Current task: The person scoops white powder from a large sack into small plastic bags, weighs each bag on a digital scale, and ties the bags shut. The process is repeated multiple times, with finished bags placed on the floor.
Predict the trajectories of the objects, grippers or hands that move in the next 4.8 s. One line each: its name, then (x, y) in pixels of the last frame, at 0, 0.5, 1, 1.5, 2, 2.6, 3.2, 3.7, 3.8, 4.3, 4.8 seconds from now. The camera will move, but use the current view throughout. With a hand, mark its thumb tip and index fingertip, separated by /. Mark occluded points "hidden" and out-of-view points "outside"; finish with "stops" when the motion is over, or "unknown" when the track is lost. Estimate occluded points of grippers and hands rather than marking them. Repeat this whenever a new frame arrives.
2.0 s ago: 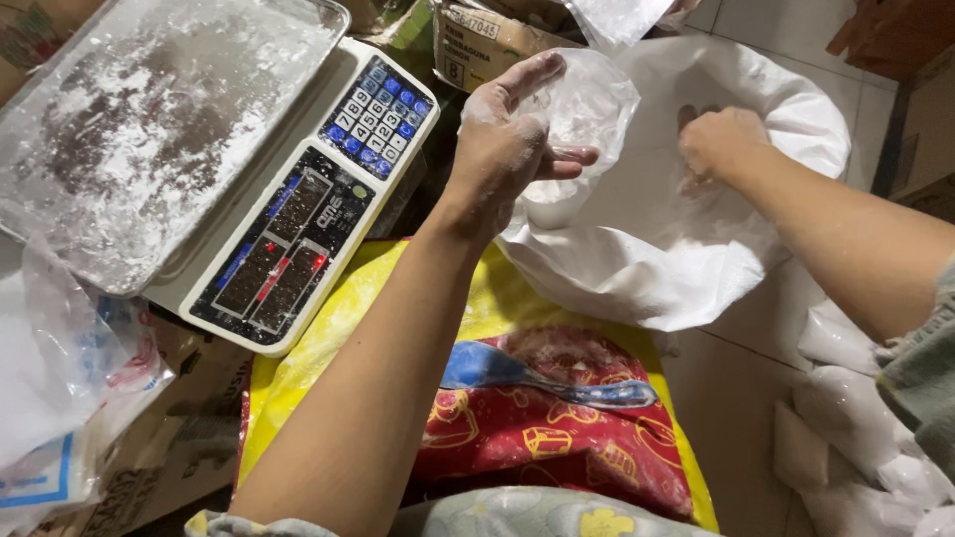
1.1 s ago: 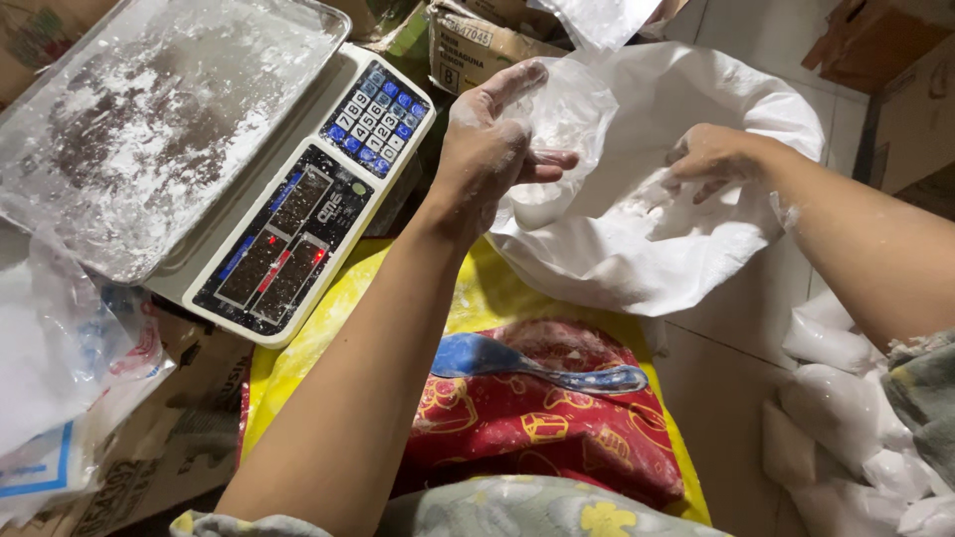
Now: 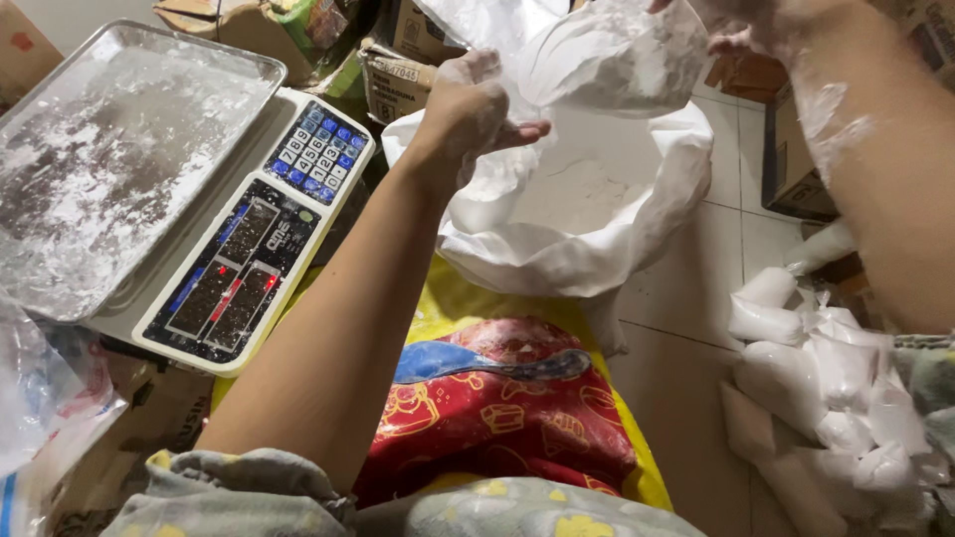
small clear plastic bag of white powder: (497, 172) (513, 168) (515, 164) (500, 168) (490, 181) (504, 187) (443, 86) (111, 62) (91, 85) (87, 142) (39, 152)
clear plastic scoop: (615, 60) (591, 65) (577, 52) (636, 30) hidden hidden hidden hidden hidden hidden hidden
blue plastic spoon: (480, 364) (480, 364) (480, 364) (480, 364) (480, 364) (480, 364) (480, 364) (480, 364) (480, 364) (480, 364) (443, 380)
left hand: (494, 113)/(495, 55) (526, 89)/(526, 40) (520, 90)/(532, 28) (484, 110)/(480, 45) (473, 124)/(468, 57) (471, 135)/(473, 114) outside outside outside outside outside
right hand: (669, 10)/(670, 18) (571, 12)/(585, 10) (572, 32)/(581, 9) (580, 49)/(600, 8) (552, 103)/(561, 128) (541, 103)/(552, 106) outside outside outside outside (459, 403)/(435, 354)

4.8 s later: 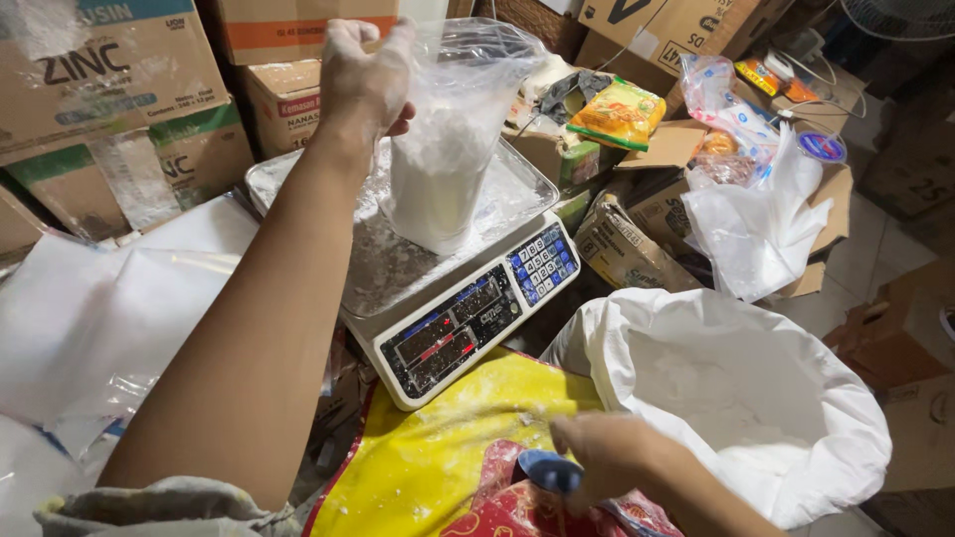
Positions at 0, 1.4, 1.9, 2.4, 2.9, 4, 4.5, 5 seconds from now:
small clear plastic bag of white powder: (445, 157) (461, 159) stops
blue plastic spoon: (555, 474) (609, 52) (522, 85) (524, 92) (556, 76) (702, 187) (886, 374) (851, 392)
left hand: (402, 21)/(378, 41) (439, 59)/(435, 66) (435, 67)/(434, 16) (376, 69)/(393, 65) (401, 22)/(416, 14) (459, 170)/(478, 174) (717, 288)/(706, 289) (792, 436)/(839, 361)
right hand: (578, 510)/(568, 450) (656, 83)/(650, 62) (572, 82)/(555, 70) (556, 97)/(553, 87) (599, 80)/(597, 84) (745, 199)/(733, 197) (904, 400)/(909, 389) (860, 427)/(866, 410)

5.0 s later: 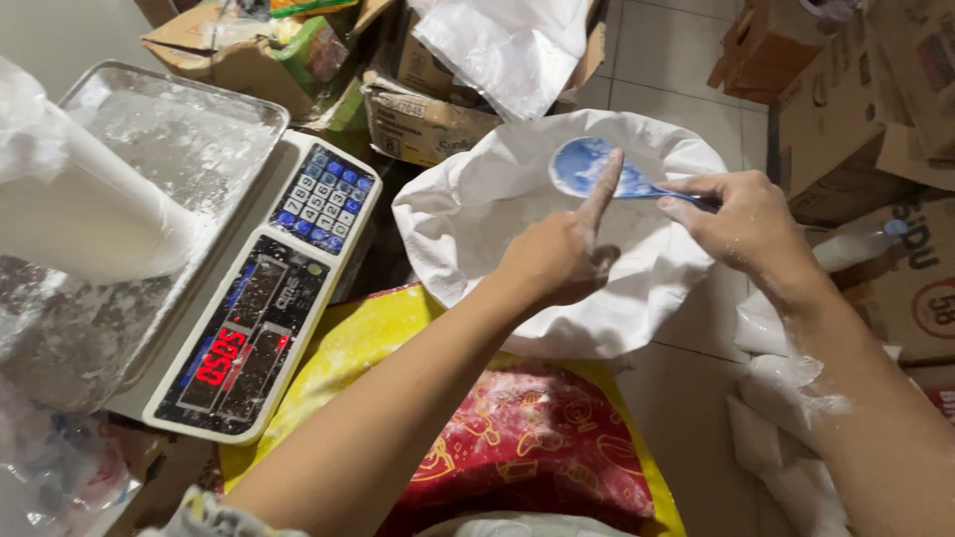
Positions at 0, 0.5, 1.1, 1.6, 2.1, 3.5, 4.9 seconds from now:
small clear plastic bag of white powder: (82, 197) (82, 197) (82, 197) (82, 197) (82, 197) (82, 197) (10, 218)
blue plastic spoon: (634, 182) (662, 205) (722, 120) (636, 184) (620, 334) (473, 418) (473, 418)
left hand: (607, 257)/(612, 158) (578, 275)/(620, 208) (509, 123)/(547, 154) (520, 138)/(560, 170) (486, 166)/(480, 153) outside outside
right hand: (665, 206)/(671, 183) (692, 225)/(691, 207) (720, 220)/(734, 188) (675, 252)/(665, 214) (673, 349)/(667, 341) outside/(82, 65) outside

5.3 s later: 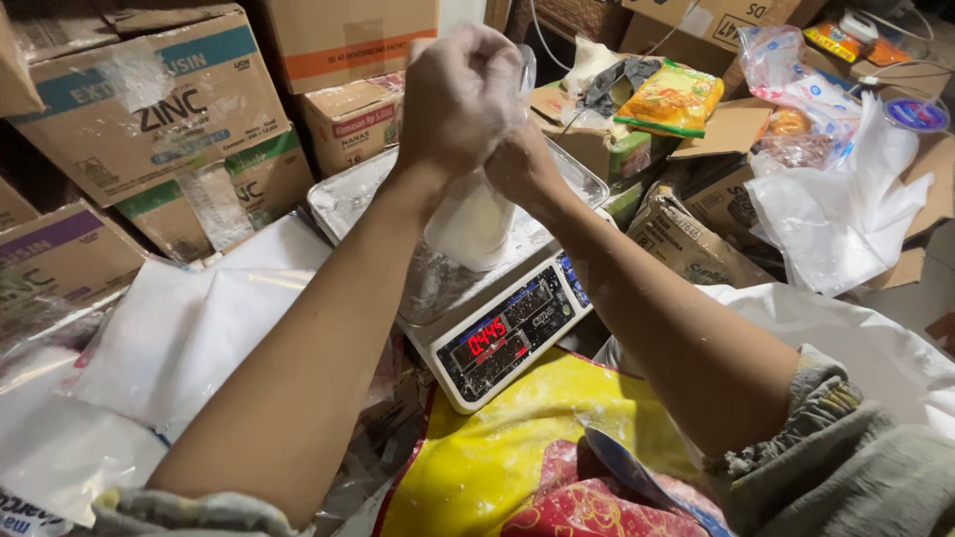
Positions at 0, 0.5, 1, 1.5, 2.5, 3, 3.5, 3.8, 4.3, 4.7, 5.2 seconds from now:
small clear plastic bag of white powder: (472, 209) (468, 212) (459, 203) (461, 197) (461, 205) (461, 206) (470, 197) (472, 205) (466, 205) (474, 242) (449, 407)
left hand: (501, 71)/(493, 59) (475, 173)/(467, 146) (461, 117)/(482, 111) (480, 111)/(489, 77) (482, 89)/(481, 129) (489, 84)/(496, 87) (482, 129)/(487, 122) (492, 144)/(499, 152) (491, 121)/(499, 133) (518, 168)/(529, 173) (519, 329)/(514, 352)
right hand: (480, 115)/(467, 106) (473, 121)/(448, 95) (476, 190)/(496, 89) (471, 109)/(450, 112) (502, 165)/(507, 101) (453, 164)/(445, 155) (487, 104)/(464, 128) (475, 103)/(458, 123) (484, 129)/(475, 62) (512, 171)/(481, 88) (553, 336)/(566, 320)

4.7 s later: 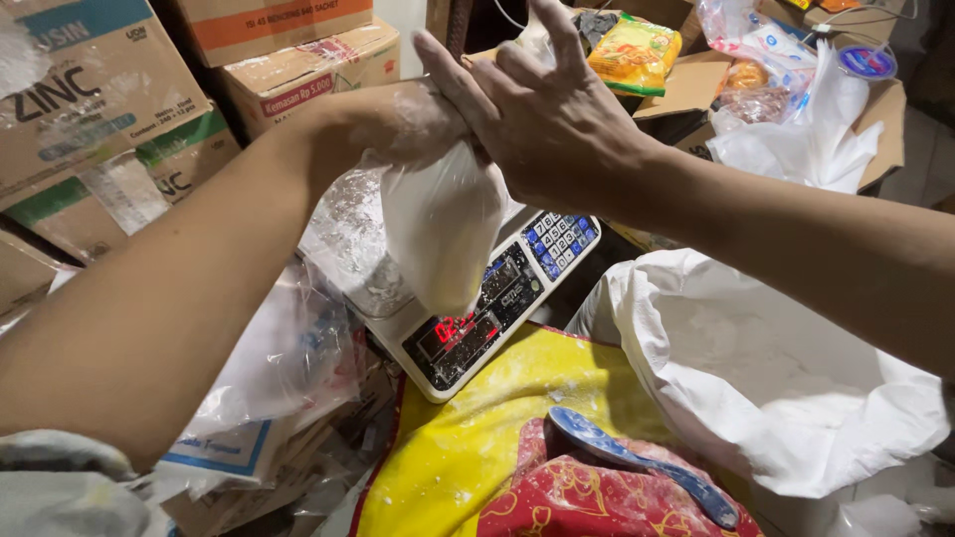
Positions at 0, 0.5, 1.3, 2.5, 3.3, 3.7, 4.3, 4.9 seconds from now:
small clear plastic bag of white powder: (443, 216) (445, 398) hidden (707, 162) (496, 368) (500, 386) (502, 380) (483, 391)
left hand: (483, 131)/(495, 136) (510, 313)/(504, 336) (583, 441)/(589, 434) (598, 77)/(613, 82) (502, 328)/(514, 309) (496, 338)/(500, 323) (478, 360)/(486, 313) (472, 334)/(458, 315)
right hand: (479, 135)/(438, 39) (550, 319)/(562, 300) (705, 371)/(738, 369) (618, 157)/(579, 138) (545, 305)/(521, 315) (509, 305)/(506, 325) (487, 338)/(484, 316) (483, 345)/(481, 337)

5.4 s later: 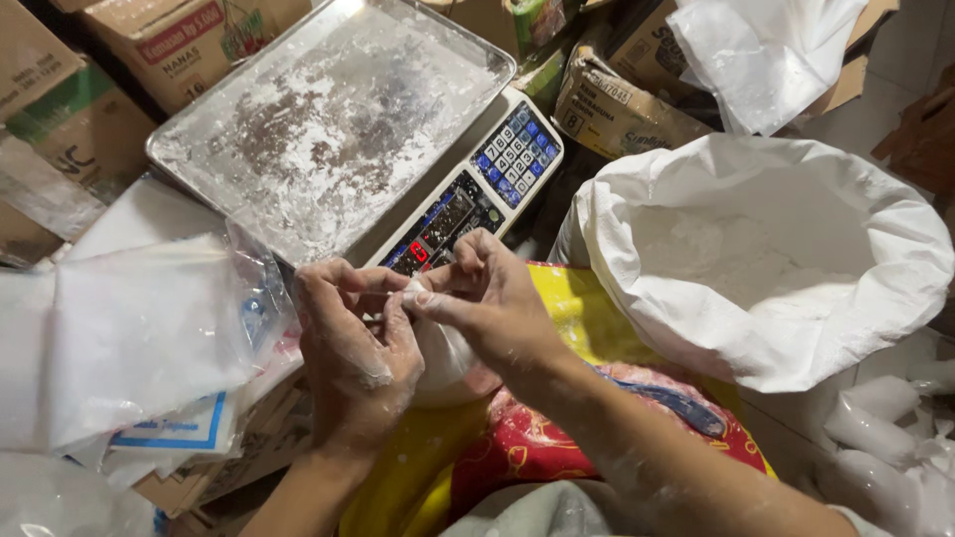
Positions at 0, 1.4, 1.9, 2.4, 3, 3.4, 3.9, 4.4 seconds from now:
left hand: (396, 298)/(361, 273) (427, 309)/(418, 301) (406, 289)/(412, 301) (443, 314)/(434, 313) (408, 317)/(428, 280) (420, 295)/(448, 267) (409, 315)/(419, 278) (458, 419)/(392, 297)
right hand: (424, 296)/(466, 272) (434, 324)/(423, 280) (432, 334)/(424, 316) (426, 340)/(437, 323) (426, 280)/(427, 291) (432, 232)/(434, 267) (432, 282)/(437, 253) (468, 412)/(454, 293)

